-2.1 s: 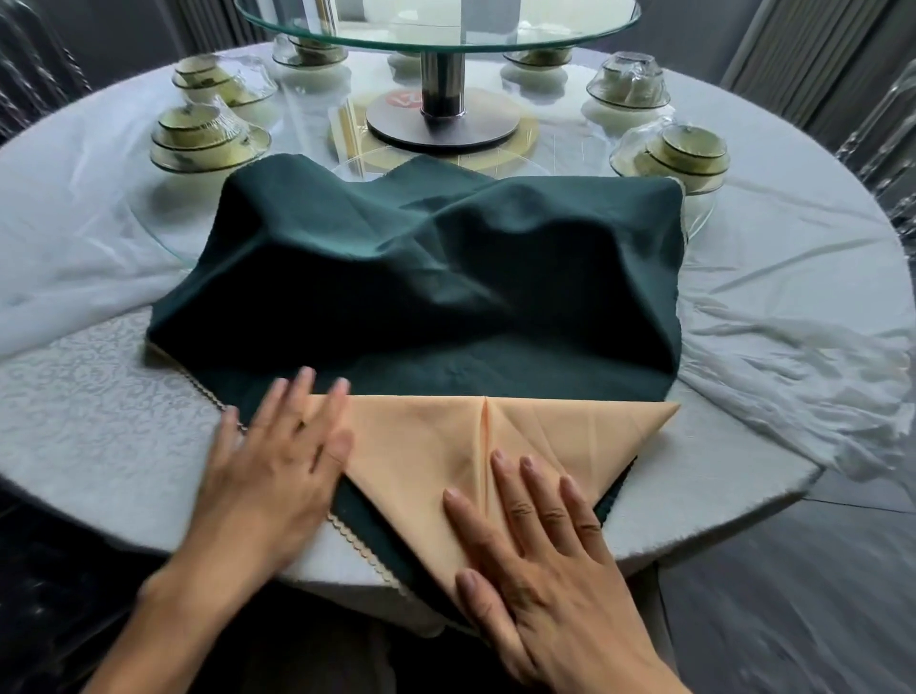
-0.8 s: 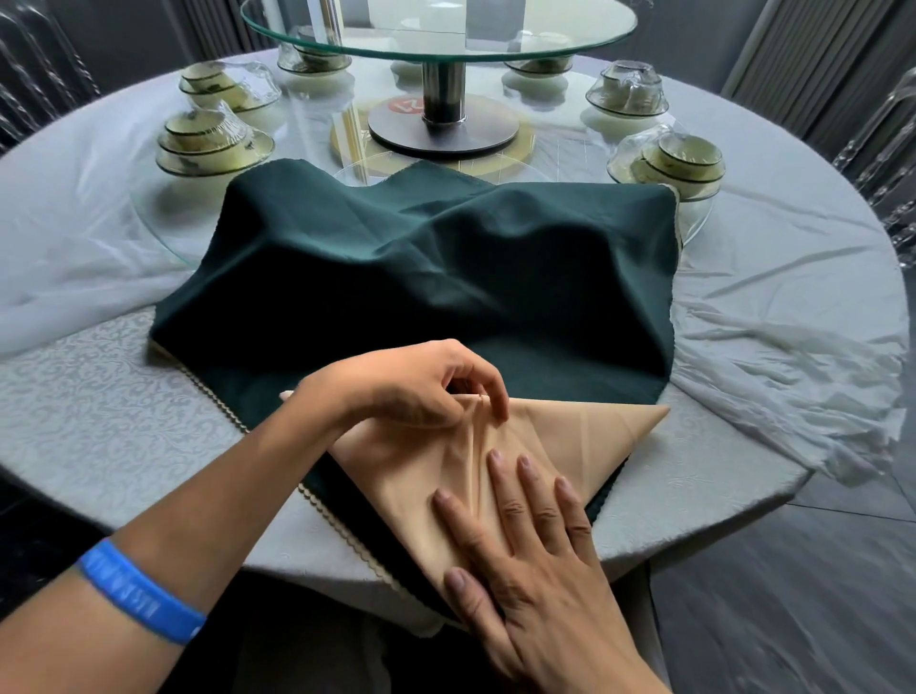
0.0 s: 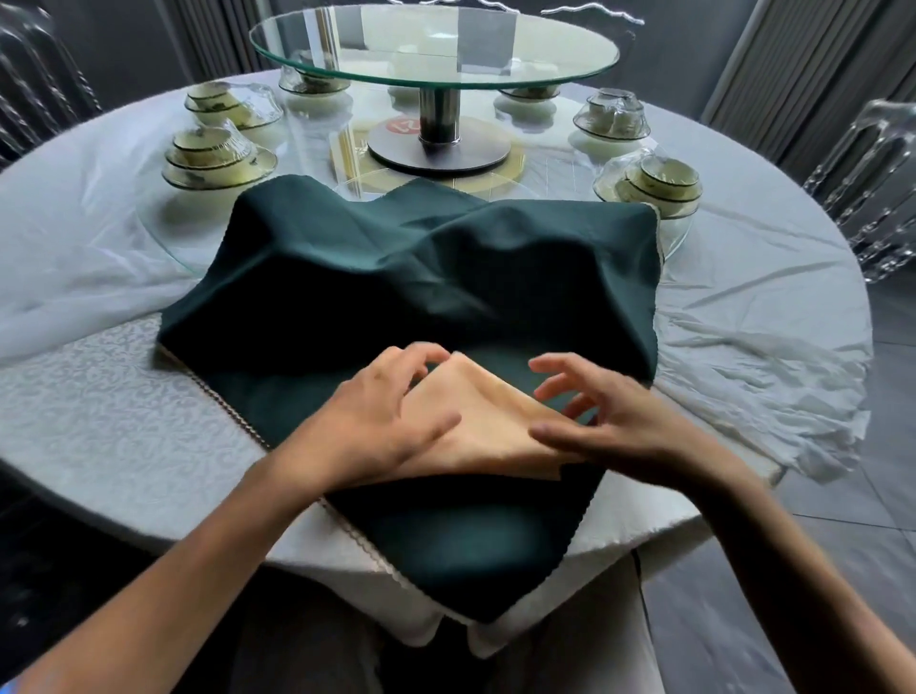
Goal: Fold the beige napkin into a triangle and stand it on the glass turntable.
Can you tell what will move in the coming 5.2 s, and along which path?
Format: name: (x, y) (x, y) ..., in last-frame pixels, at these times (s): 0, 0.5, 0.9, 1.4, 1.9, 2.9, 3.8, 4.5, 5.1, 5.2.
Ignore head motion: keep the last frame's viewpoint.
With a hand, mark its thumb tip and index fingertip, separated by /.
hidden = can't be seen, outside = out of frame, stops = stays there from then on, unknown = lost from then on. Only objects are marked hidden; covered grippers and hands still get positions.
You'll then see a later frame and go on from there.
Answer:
beige napkin: (469, 426) (468, 426) (476, 423) (473, 418) (471, 422) (473, 425) (511, 424) (450, 430) (479, 413) (497, 389)
left hand: (463, 442)/(457, 379) (378, 492)/(393, 469) (406, 481)/(434, 438) (404, 466)/(427, 429) (365, 485)/(378, 465) (423, 419)/(417, 407) (461, 444)/(453, 348) (407, 456)/(421, 409) (456, 412)/(454, 400) (457, 390)/(463, 376)
right hand: (534, 437)/(527, 378) (591, 456)/(584, 426) (549, 480)/(550, 449) (576, 454)/(573, 462) (595, 465)/(588, 456) (562, 434)/(554, 373) (555, 403)/(521, 411) (470, 428)/(478, 392) (523, 426)/(517, 386) (531, 402)/(519, 372)

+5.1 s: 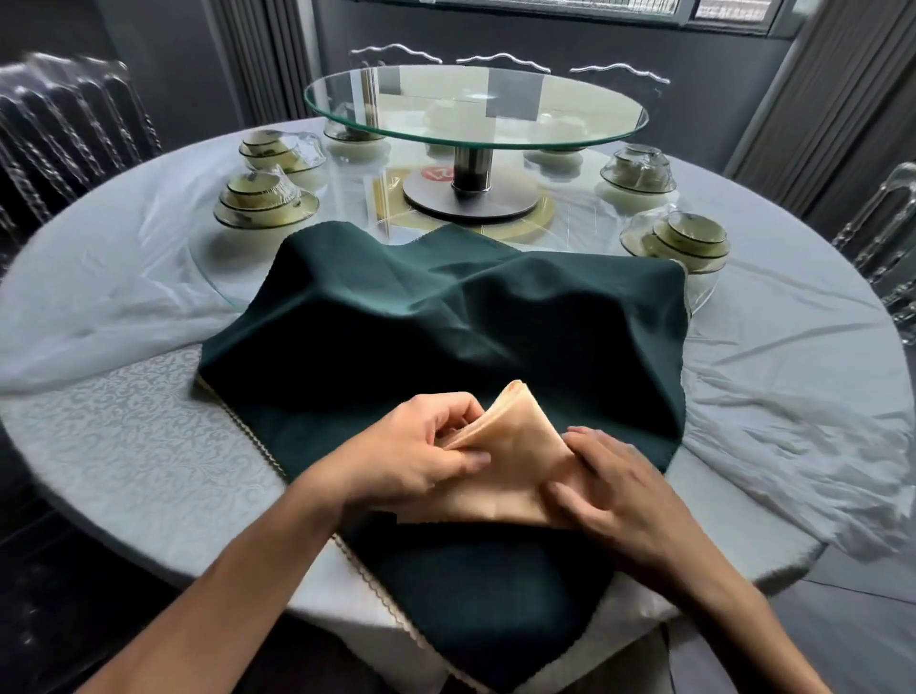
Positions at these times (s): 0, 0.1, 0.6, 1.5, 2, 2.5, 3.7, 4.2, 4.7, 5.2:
beige napkin: (504, 465) (523, 444) (564, 359) (709, 218) (579, 221) (502, 270) (467, 296) (255, 196) stops
dark green napkin: (458, 361) (458, 361) (437, 374) (507, 301) (457, 467) (454, 477) (462, 481) stops
stack of green and beige napkins: (452, 379) (452, 379) (435, 400) (502, 328) (451, 490) (447, 498) (460, 503) stops
left hand: (481, 464)/(480, 451) (484, 442)/(491, 429) (432, 239)/(430, 234) (458, 134)/(486, 155) (423, 412)/(446, 430) (441, 384)/(431, 364) (463, 378)/(455, 368) (473, 387)/(458, 346) (358, 362)/(335, 336) (457, 361)/(444, 341)
right hand: (549, 482)/(542, 438) (558, 459)/(546, 426) (603, 366)/(601, 365) (738, 237)/(728, 227) (625, 250)/(609, 251) (526, 302)/(525, 287) (517, 325)/(536, 340) (572, 315)/(593, 349) (597, 330)/(598, 333) (629, 300)/(629, 299)

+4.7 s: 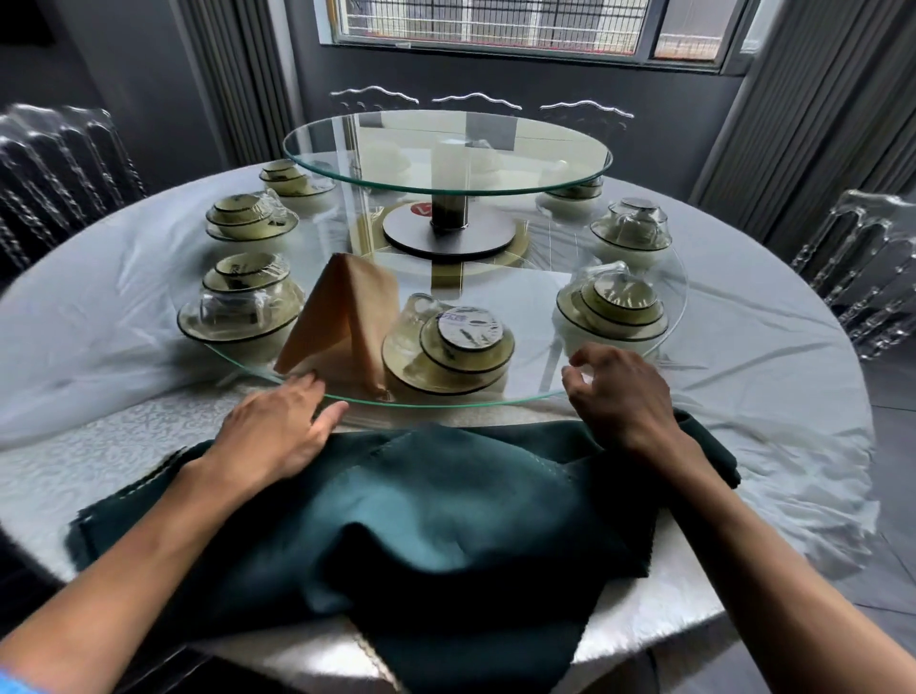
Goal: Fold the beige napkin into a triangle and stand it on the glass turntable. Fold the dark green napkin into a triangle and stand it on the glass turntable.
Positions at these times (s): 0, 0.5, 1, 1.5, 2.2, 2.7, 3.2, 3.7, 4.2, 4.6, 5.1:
dark green napkin: (437, 522) (437, 522) (437, 522) (434, 529) (432, 498) (439, 431) (429, 457) (437, 443) (443, 454) (445, 456) (441, 468)
stack of green and beige napkins: (437, 544) (437, 544) (437, 544) (438, 551) (434, 519) (441, 452) (430, 478) (437, 466) (444, 477) (446, 478) (442, 490)
left hand: (339, 405)/(316, 379) (435, 400)/(422, 380) (375, 406)/(368, 369) (376, 540)/(370, 462) (294, 442)/(273, 408) (360, 327)/(370, 291) outside/(454, 616) (443, 558)/(407, 567) outside/(482, 597) (466, 629)/(477, 594) (404, 671)/(439, 654)
right hand: (569, 365)/(571, 367) (597, 335)/(597, 332) (529, 397)/(532, 379) (507, 504)/(534, 488) (550, 348)/(540, 347) (486, 271)/(499, 226) (539, 546)/(523, 526) (548, 595)/(536, 524) (561, 606)/(518, 577) (550, 585)/(524, 562) (619, 479)/(601, 472)

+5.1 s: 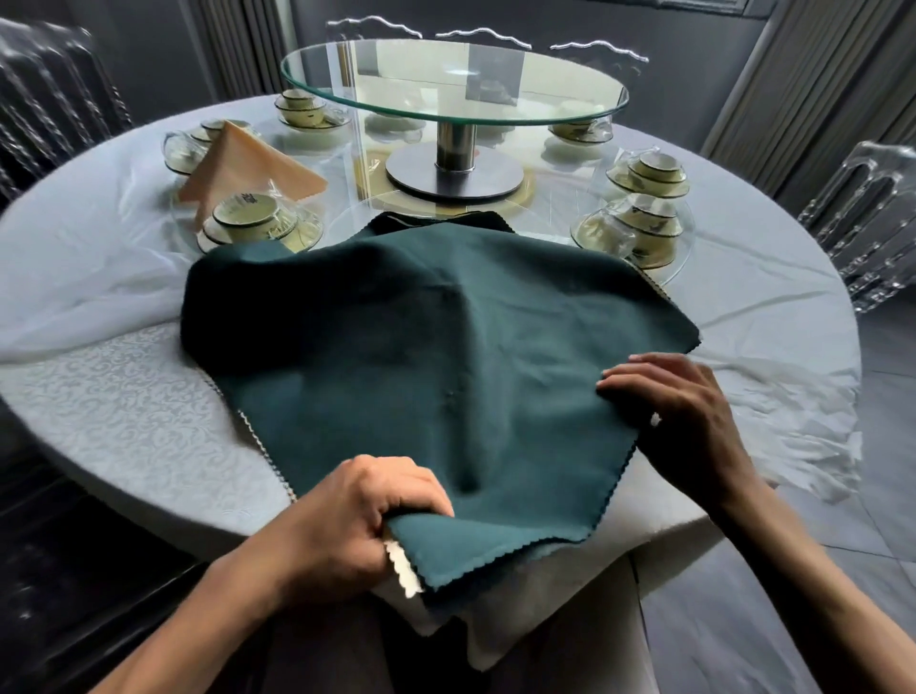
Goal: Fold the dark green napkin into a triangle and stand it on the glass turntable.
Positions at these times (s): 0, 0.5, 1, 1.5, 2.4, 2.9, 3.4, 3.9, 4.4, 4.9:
left hand: (420, 548)/(452, 534) (255, 321)/(242, 286) (218, 310)/(205, 298) (455, 283)/(451, 240) (385, 550)/(397, 517) (379, 506)/(379, 510) (370, 477)/(373, 502) (371, 556)/(398, 505) (375, 509)/(378, 522) (386, 519)/(378, 521)
right hand: (620, 398)/(602, 393) (531, 421)/(502, 403) (492, 428)/(478, 398) (447, 197)/(446, 218) (506, 535)/(491, 512) (524, 577)/(493, 517) (533, 496)/(514, 493) (525, 467)/(521, 478) (521, 498)/(523, 513) (510, 510)/(518, 514)

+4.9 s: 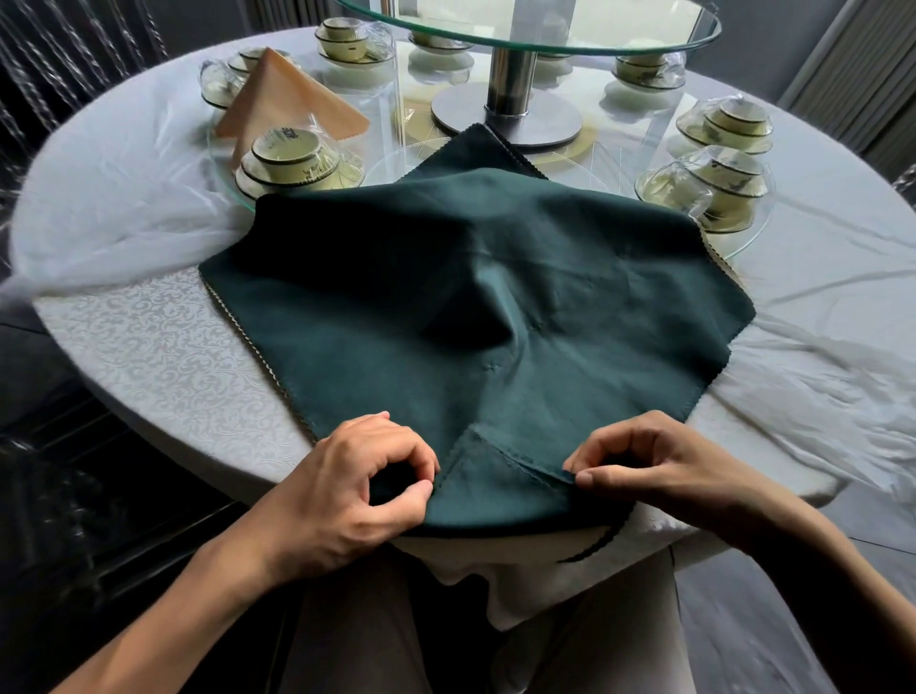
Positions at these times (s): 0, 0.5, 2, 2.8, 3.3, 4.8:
dark green napkin: (490, 353) (486, 348) (490, 336) (479, 376) (481, 371) (498, 323)
left hand: (432, 484)/(423, 485) (450, 485)/(428, 397) (331, 387)/(383, 345) (412, 536)/(432, 458) (466, 460)/(474, 433) (319, 398)/(352, 394)
right hand: (565, 487)/(571, 491) (564, 418)/(604, 452) (653, 400)/(640, 388) (713, 519)/(675, 507) (716, 342)/(724, 296) (684, 417)/(674, 425)

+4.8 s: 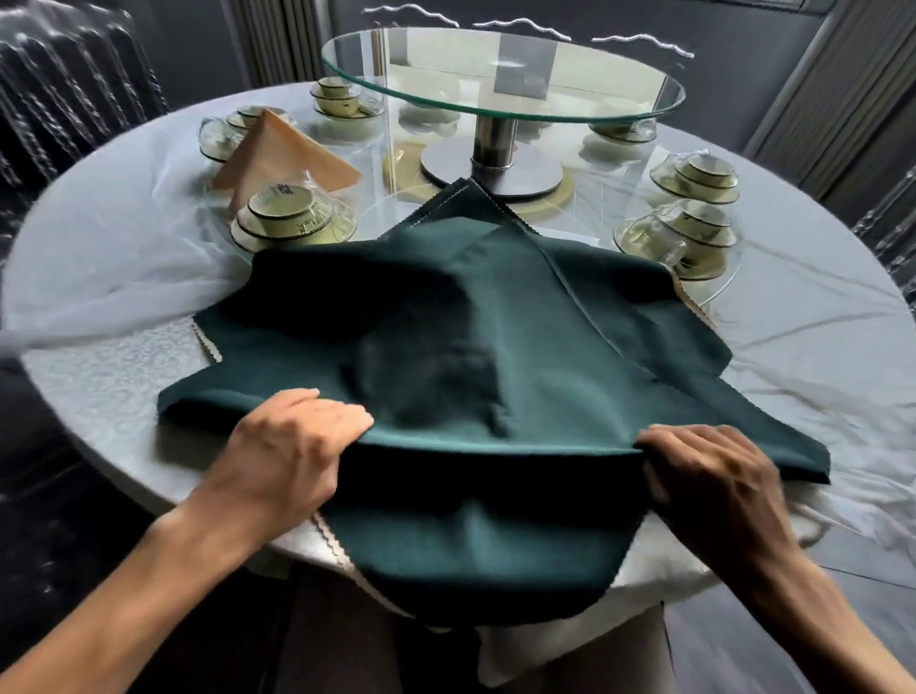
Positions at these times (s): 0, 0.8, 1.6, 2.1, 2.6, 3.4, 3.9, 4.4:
dark green napkin: (487, 372) (488, 405) (481, 398) (478, 387) (479, 386) (479, 371) (466, 379) (464, 374)
left hand: (309, 453)/(342, 446) (389, 500)/(366, 411) (446, 286)/(425, 293) (436, 256)/(422, 269) (436, 256)/(433, 253) (429, 229)/(428, 235) (491, 486)/(476, 428) (506, 491)/(484, 430)
right hand: (669, 465)/(660, 472) (618, 480)/(613, 404) (524, 273)/(537, 283) (531, 238)/(546, 251) (523, 260)/(549, 275) (552, 243)/(555, 249) (549, 239)/(550, 245) (556, 244)/(557, 243)

